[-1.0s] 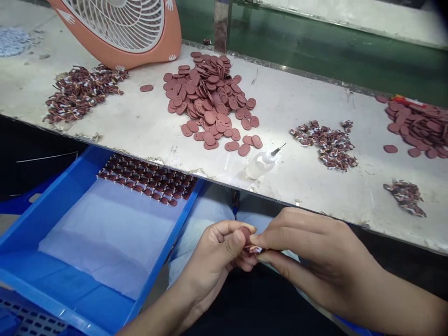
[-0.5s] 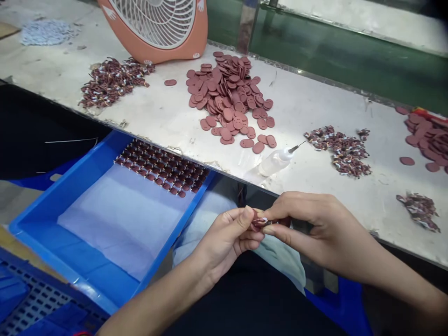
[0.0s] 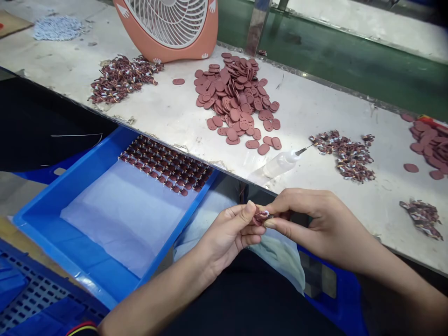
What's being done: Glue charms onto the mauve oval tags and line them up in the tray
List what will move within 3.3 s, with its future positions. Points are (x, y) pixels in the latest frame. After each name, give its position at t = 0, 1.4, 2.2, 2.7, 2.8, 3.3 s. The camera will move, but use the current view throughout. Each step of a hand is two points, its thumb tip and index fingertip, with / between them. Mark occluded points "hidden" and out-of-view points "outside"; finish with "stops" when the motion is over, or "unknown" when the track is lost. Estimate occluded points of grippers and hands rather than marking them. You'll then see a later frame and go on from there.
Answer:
mauve oval tag: (259, 216) (225, 192) (182, 196) (179, 193) (177, 189) hidden
maroon and silver charm: (265, 215) (214, 198) hidden hidden hidden hidden
maroon and silver charm: hidden (332, 59) (332, 59) (332, 59) (332, 59) (340, 81)
left hand: (256, 199)/(260, 216) (220, 200)/(216, 203) (188, 196)/(185, 197) (185, 191)/(184, 193) (183, 188)/(180, 190) (202, 163)/(205, 152)
right hand: (268, 220)/(262, 219) (225, 209)/(220, 201) (263, 219)/(258, 214) unknown

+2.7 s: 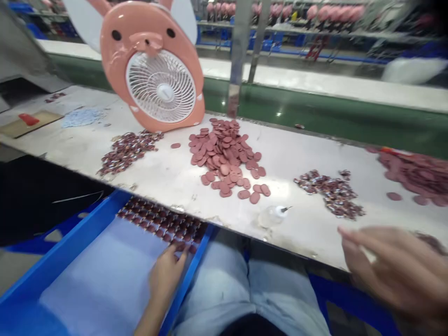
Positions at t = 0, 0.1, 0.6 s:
maroon and silver charm: (300, 126) (300, 126) (309, 130)
left hand: (187, 245)/(186, 247) (184, 243)/(182, 244) (202, 222)/(204, 212)

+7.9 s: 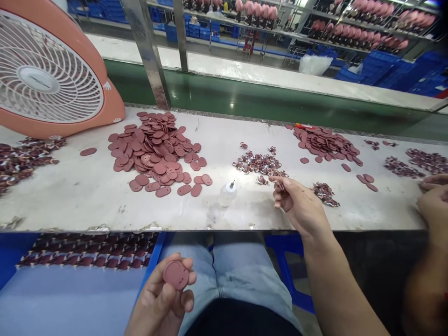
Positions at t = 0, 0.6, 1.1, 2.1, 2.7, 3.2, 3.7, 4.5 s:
mauve oval tag: hidden (191, 281) (185, 309) (191, 302) (194, 293) (190, 308) (192, 315) (198, 278)
maroon and silver charm: (279, 186) (215, 266) (207, 288) (192, 304) (195, 293) (196, 323) outside (202, 273)
right hand: (283, 177)/(270, 179) (217, 266)/(210, 261) (215, 289)/(203, 288) (203, 308)/(191, 311) (205, 297)/(195, 301) (210, 322)/(195, 326) (212, 333)/outside (207, 279)/(195, 285)

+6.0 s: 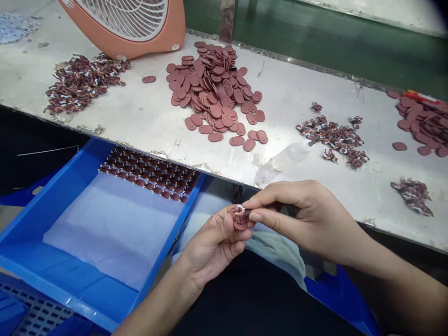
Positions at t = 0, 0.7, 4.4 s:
clear needle-tip glue bottle: (290, 156) (290, 156) (312, 170)
mauve oval tag: (239, 218) (241, 222) (37, 154)
left hand: (233, 214)/(240, 219) (236, 218)/(237, 222) (210, 142)/(206, 150)
right hand: (249, 216)/(242, 215) (250, 219)/(243, 220) (271, 180)/(278, 165)

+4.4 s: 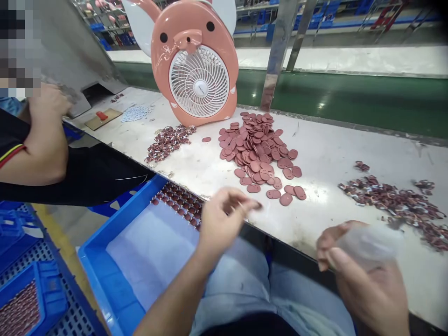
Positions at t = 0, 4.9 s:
clear needle-tip glue bottle: (367, 246) (334, 215)
right hand: (316, 247)/(324, 233) (318, 223)/(323, 203)

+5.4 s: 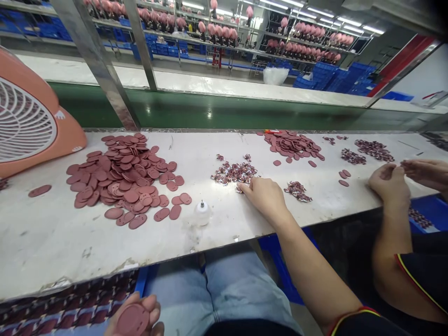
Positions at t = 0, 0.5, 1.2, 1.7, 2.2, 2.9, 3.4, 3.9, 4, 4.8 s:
mauve oval tag: hidden hidden (169, 333) (167, 335) (165, 332) (164, 331) outside outside outside (160, 332)
maroon and silver charm: (240, 189) (241, 198) (162, 330) (156, 333) (154, 334) outside outside outside outside outside
right hand: (243, 186)/(247, 183) (240, 198)/(241, 197) (180, 321)/(175, 327) (178, 324)/(169, 333) (176, 327)/(168, 335) (178, 327)/(170, 335) outside unknown

